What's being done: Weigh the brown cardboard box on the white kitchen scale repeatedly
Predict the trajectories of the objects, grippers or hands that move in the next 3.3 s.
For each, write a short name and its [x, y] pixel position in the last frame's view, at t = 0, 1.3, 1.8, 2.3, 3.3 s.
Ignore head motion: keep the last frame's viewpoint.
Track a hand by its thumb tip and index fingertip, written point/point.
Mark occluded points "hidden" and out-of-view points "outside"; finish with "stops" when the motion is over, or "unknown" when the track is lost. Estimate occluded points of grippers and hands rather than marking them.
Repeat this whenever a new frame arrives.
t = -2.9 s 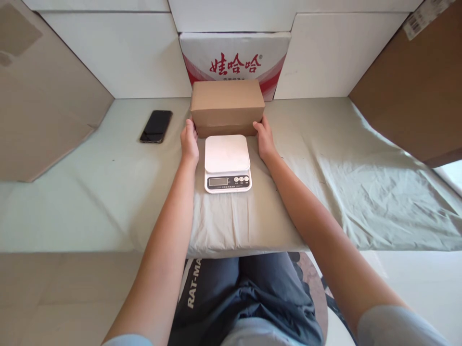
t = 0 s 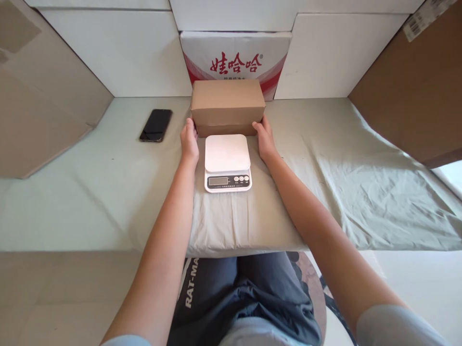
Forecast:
left hand: [186, 114]/[199, 114] [183, 117]/[191, 113] [187, 118]/[198, 113] [187, 113]/[196, 111] [179, 122]/[189, 117]
right hand: [251, 119]/[250, 110] [255, 127]/[262, 115] [248, 132]/[252, 118] [247, 136]/[253, 122] unknown

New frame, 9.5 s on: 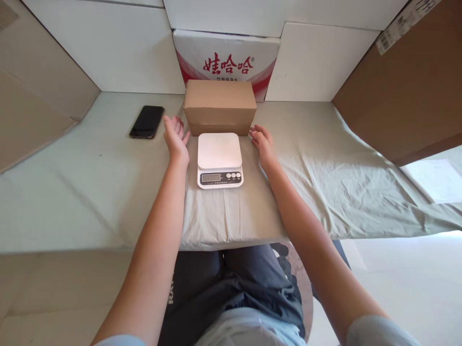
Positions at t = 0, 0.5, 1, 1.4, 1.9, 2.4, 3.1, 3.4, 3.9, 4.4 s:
small brown cardboard box: [220, 107] [220, 107] [220, 107] [220, 107] [220, 107] [219, 106] [219, 98] [217, 93] [220, 122] [217, 126]
left hand: [161, 118]/[176, 110] [164, 117]/[181, 113] [172, 115]/[189, 112] [171, 116]/[188, 112] [174, 116]/[189, 110] [176, 115]/[193, 110] [167, 112]/[184, 108] [149, 115]/[176, 108] [161, 157]/[182, 143] [157, 158]/[176, 142]
right hand: [251, 130]/[252, 126] [249, 130]/[250, 126] [226, 165]/[241, 124] [228, 178]/[231, 135] [244, 126]/[247, 112] [240, 131]/[240, 117] [243, 131]/[247, 114] [253, 131]/[257, 117] [246, 164]/[257, 131] [244, 167]/[256, 135]

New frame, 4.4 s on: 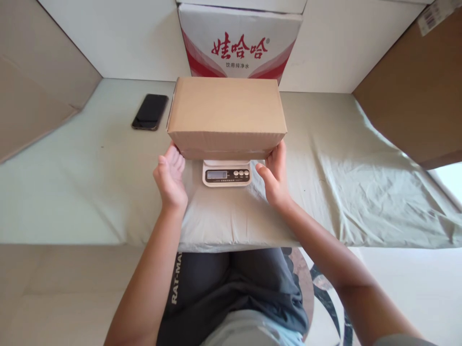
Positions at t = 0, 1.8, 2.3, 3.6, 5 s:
small brown cardboard box: [227, 119] [227, 124] [226, 123] [226, 95] [229, 120]
left hand: [160, 153]/[181, 135] [124, 129]/[170, 116] [131, 138]/[168, 128] [178, 101]/[196, 99] [160, 152]/[183, 135]
right hand: [255, 167]/[269, 130] [282, 146]/[280, 131] [272, 149]/[268, 135] [250, 108]/[254, 95] [257, 160]/[263, 126]

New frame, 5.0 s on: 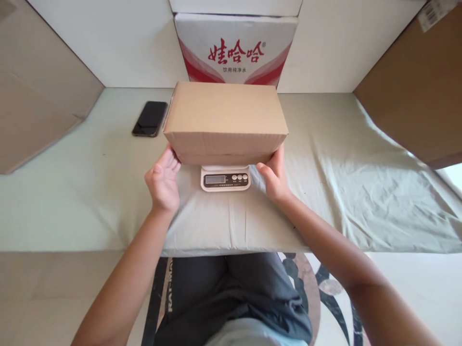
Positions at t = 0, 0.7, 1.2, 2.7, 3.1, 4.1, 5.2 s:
left hand: [157, 158]/[181, 140] [159, 159]/[176, 144] [132, 148]/[157, 135] [135, 148]/[157, 135] [134, 148]/[160, 134] [161, 153]/[173, 137] [171, 154]/[185, 143]
right hand: [255, 164]/[261, 129] [258, 163]/[265, 126] [293, 144]/[293, 125] [297, 139]/[287, 132] [297, 139]/[287, 132] [281, 145]/[267, 131] [273, 149]/[259, 137]

